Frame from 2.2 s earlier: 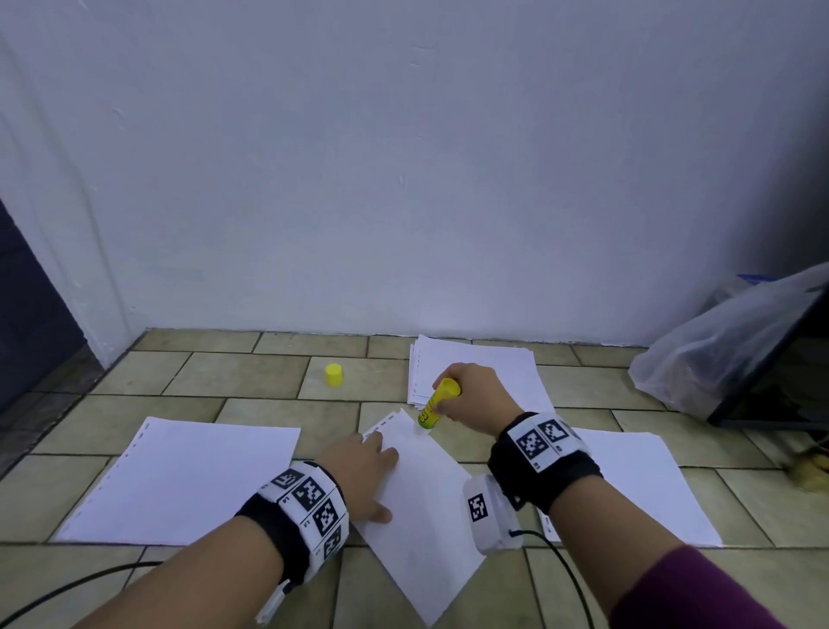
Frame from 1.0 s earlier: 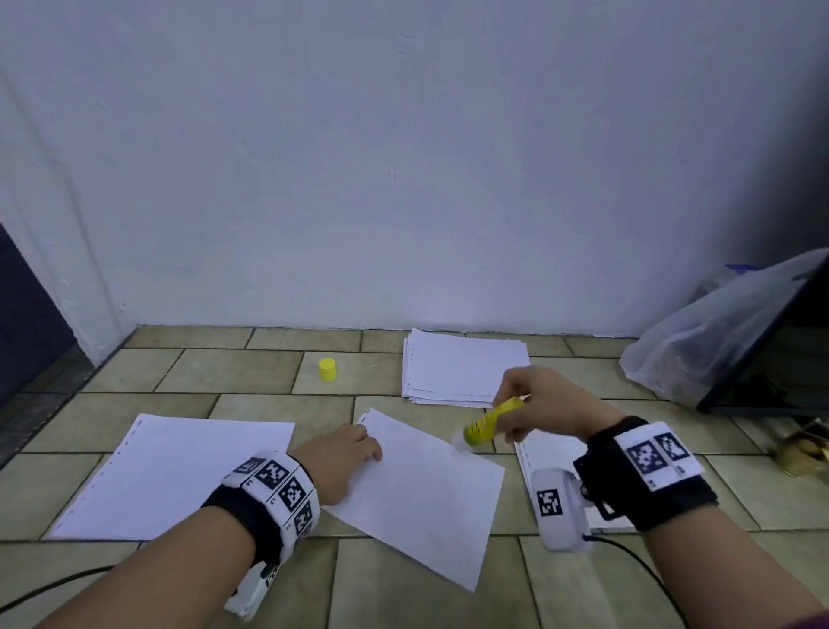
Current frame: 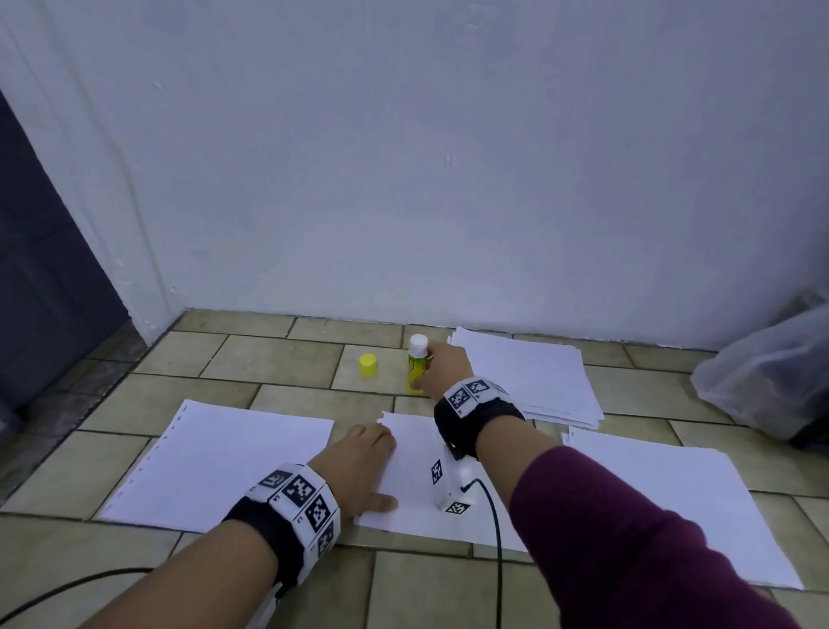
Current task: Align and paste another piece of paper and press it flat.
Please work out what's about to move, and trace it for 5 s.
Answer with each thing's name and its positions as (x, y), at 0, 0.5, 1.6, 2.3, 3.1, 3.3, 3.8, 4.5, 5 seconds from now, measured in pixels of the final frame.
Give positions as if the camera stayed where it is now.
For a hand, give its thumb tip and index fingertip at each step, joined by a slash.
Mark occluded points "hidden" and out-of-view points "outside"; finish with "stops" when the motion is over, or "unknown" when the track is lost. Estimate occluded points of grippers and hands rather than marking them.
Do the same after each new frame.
white punched paper sheet: (674, 493) (670, 508) (477, 491) (475, 485) (468, 481) (469, 482) (467, 482) stops
left hand: (404, 491)/(402, 432) (405, 497)/(400, 439) (400, 511)/(405, 444) (397, 515)/(400, 456) (381, 524)/(390, 450) (378, 524)/(390, 449) (394, 511)/(389, 437) (387, 524)/(391, 439) (394, 522)/(392, 431)
right hand: (415, 383)/(421, 361) (581, 486)/(591, 428) (418, 486)/(430, 460) (396, 505)/(412, 455) (393, 523)/(414, 460) (393, 526)/(414, 460) (391, 530)/(416, 460) (400, 511)/(414, 425) (477, 495)/(502, 423)

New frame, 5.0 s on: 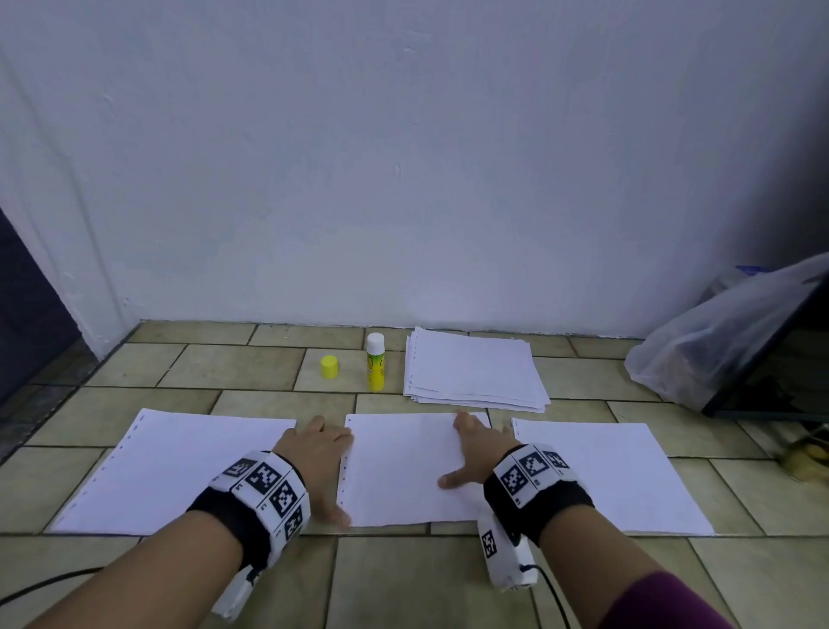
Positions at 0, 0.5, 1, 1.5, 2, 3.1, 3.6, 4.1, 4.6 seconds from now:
white punched paper sheet: (418, 467) (410, 510) (404, 500) (409, 503) (418, 479) (408, 506) (410, 512) (418, 501) (416, 479)
left hand: (356, 510)/(353, 426) (393, 488)/(386, 456) (377, 496)/(361, 419) (384, 487)/(347, 445) (364, 486)/(356, 441) (382, 484)/(391, 449) (382, 498)/(376, 425) (388, 500)/(363, 448) (364, 497)/(364, 431)
right hand: (435, 479)/(458, 412) (414, 470)/(427, 438) (380, 486)/(366, 425) (412, 483)/(421, 422) (373, 482)/(373, 437) (436, 469)/(430, 426) (404, 478)/(392, 427) (436, 506)/(436, 446) (453, 475)/(410, 434)

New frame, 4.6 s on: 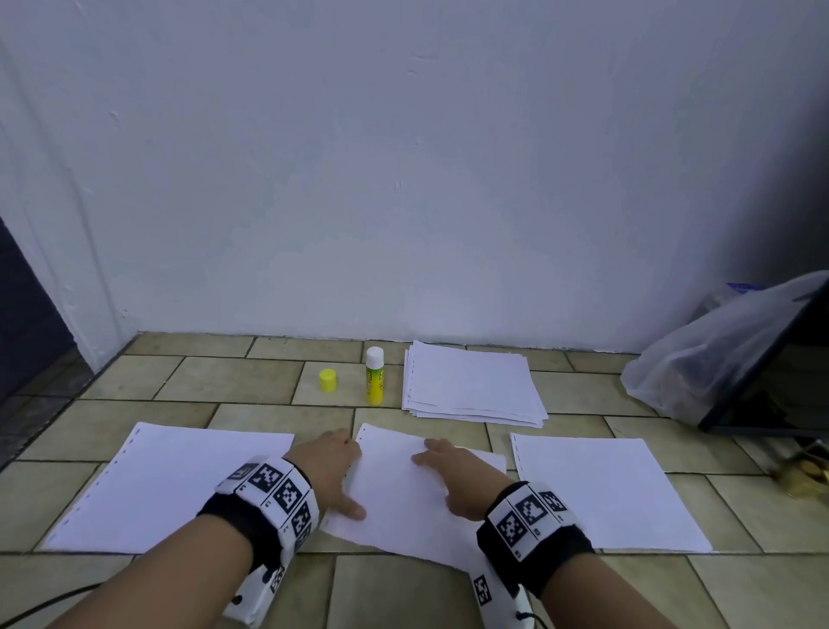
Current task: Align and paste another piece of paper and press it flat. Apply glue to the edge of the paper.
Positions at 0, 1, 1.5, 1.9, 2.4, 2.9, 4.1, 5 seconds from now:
white punched paper sheet: (414, 495) (420, 493) (441, 463) (484, 402) (464, 376) (467, 380) stops
white punched paper sheet: (174, 485) (174, 485) (174, 485) (174, 485) (174, 485) (174, 485) (163, 485) (356, 487)
left hand: (362, 513)/(362, 446) (351, 511)/(348, 435) (367, 499)/(349, 437) (357, 507)/(348, 437) (355, 508)/(347, 435) (353, 511)/(345, 440) (319, 481)/(318, 441) (430, 516)/(400, 485)
right hand: (452, 491)/(409, 449) (467, 491)/(476, 448) (501, 451)/(490, 454) (553, 402)/(536, 400) (514, 370)/(502, 377) (496, 401)/(503, 391) (520, 513)/(529, 431) (535, 479)/(525, 474)

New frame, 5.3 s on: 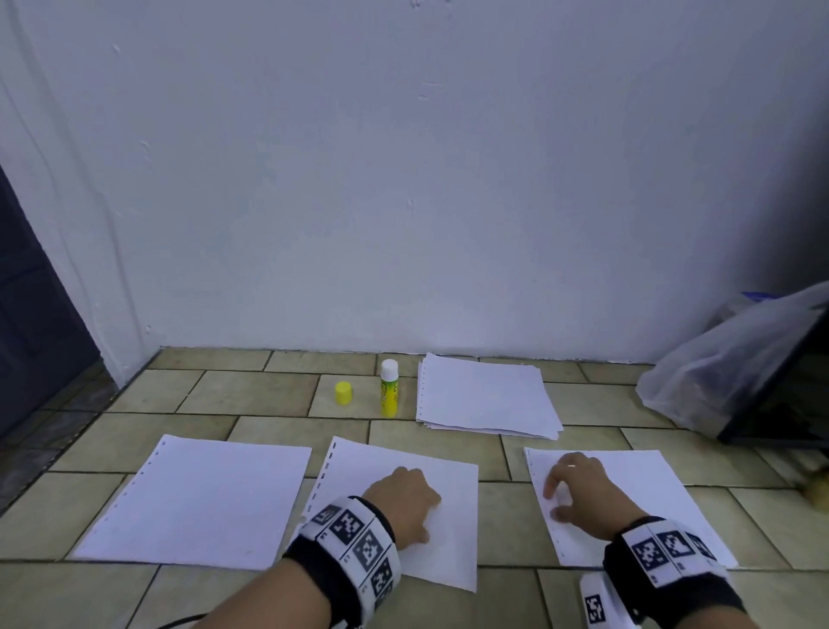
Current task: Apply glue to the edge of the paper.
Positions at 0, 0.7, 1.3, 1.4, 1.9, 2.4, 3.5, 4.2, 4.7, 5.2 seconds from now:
yellow glue stick: (390, 389) (390, 389) (429, 389) (460, 415) (469, 420) (481, 460) (461, 424) (425, 430) (488, 466) (474, 430)
white punched paper sheet: (392, 510) (403, 509) (403, 507) (403, 507) (408, 504) (407, 506) (420, 516) (421, 516) (422, 519) (422, 530)
left hand: (431, 532)/(433, 492) (413, 547)/(420, 476) (415, 544)/(420, 474) (418, 542)/(421, 472) (433, 540)/(440, 470) (428, 539)/(436, 474) (399, 537)/(394, 476) (398, 534)/(397, 468) (394, 514)/(418, 474) (407, 544)/(439, 494)
right hand: (541, 511)/(542, 500) (416, 405)/(423, 391) (418, 387)/(424, 385) (444, 411)/(450, 404) (462, 428)/(466, 409) (473, 466)/(471, 444) (458, 426)/(459, 410) (422, 433)/(416, 414) (485, 469)/(473, 451) (471, 429)/(473, 414)

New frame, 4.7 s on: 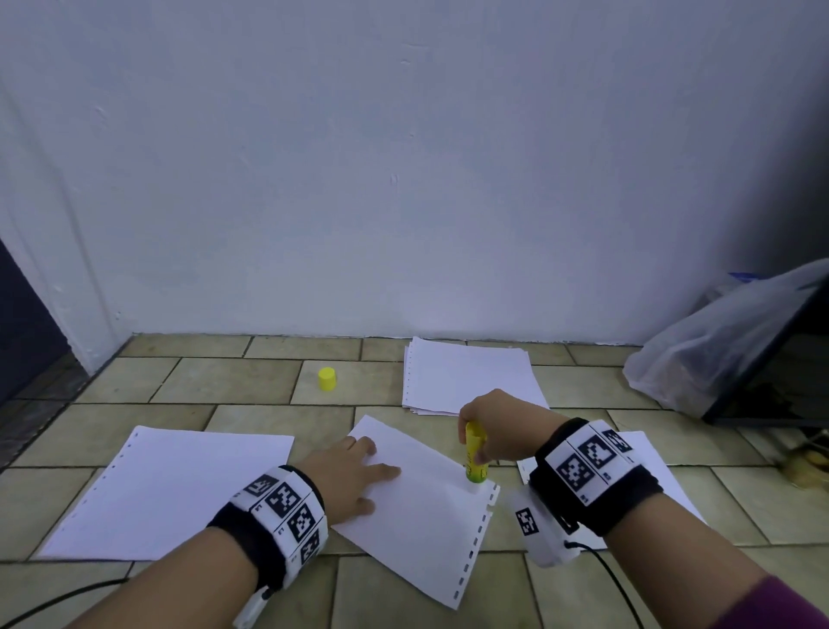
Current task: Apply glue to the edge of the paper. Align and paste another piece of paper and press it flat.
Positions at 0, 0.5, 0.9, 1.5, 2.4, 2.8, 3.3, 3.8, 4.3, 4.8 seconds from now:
yellow glue stick: (475, 451) (461, 415) (439, 408) (450, 439) (434, 400) (380, 404) (463, 436) (472, 385) (386, 370) (376, 374)
white punched paper sheet: (408, 506) (408, 517) (390, 514) (391, 513) (417, 493) (414, 488) (414, 488) (411, 490) (404, 488) (404, 488)
left hand: (380, 501)/(404, 460) (392, 532)/(426, 480) (391, 532)/(395, 460) (386, 527)/(396, 460) (394, 505)/(379, 456) (393, 504)/(383, 451) (397, 507)/(382, 455) (378, 506)/(369, 438) (352, 510)/(366, 436) (353, 513)/(354, 430)
right hand: (472, 455)/(460, 436) (458, 414)/(460, 400) (435, 409)/(434, 393) (447, 438)/(442, 422) (433, 402)/(428, 388) (380, 407)/(375, 391) (460, 434)/(450, 416) (479, 376)/(490, 377) (375, 382)/(385, 373) (368, 394)/(386, 379)

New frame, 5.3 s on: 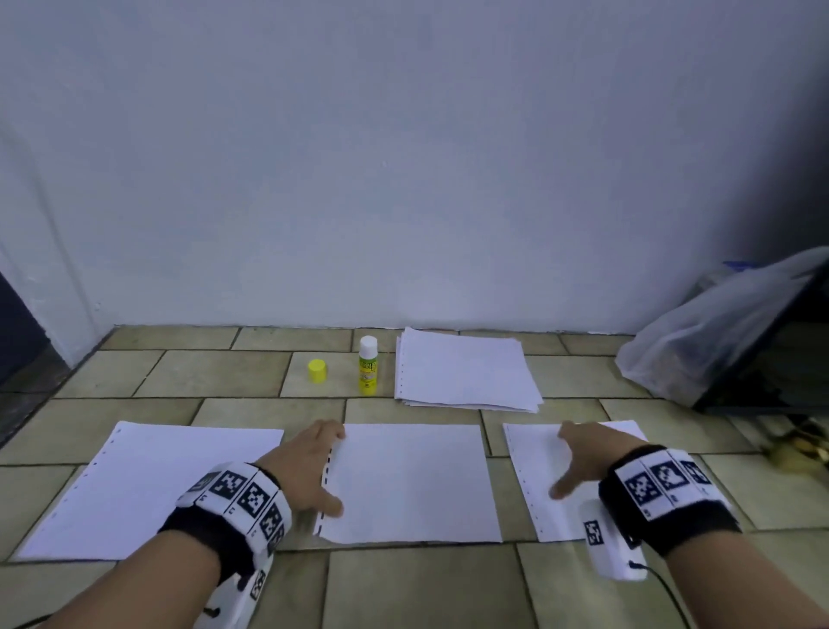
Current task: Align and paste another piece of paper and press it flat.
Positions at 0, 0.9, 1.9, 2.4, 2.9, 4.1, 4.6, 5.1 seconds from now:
white punched paper sheet: (589, 479) (595, 478) (424, 469) (422, 466) (419, 466) (414, 471) stops
left hand: (349, 504)/(348, 426) (358, 501)/(356, 435) (352, 514)/(353, 433) (352, 511)/(350, 433) (352, 511)/(349, 434) (338, 522)/(339, 440) stops
right hand: (547, 493)/(559, 437) (558, 469)/(575, 490) (380, 458)/(390, 454) (370, 463)/(381, 451) (373, 458)/(384, 447) (359, 481)/(364, 452) (357, 491)/(363, 453) (346, 489)/(364, 454)

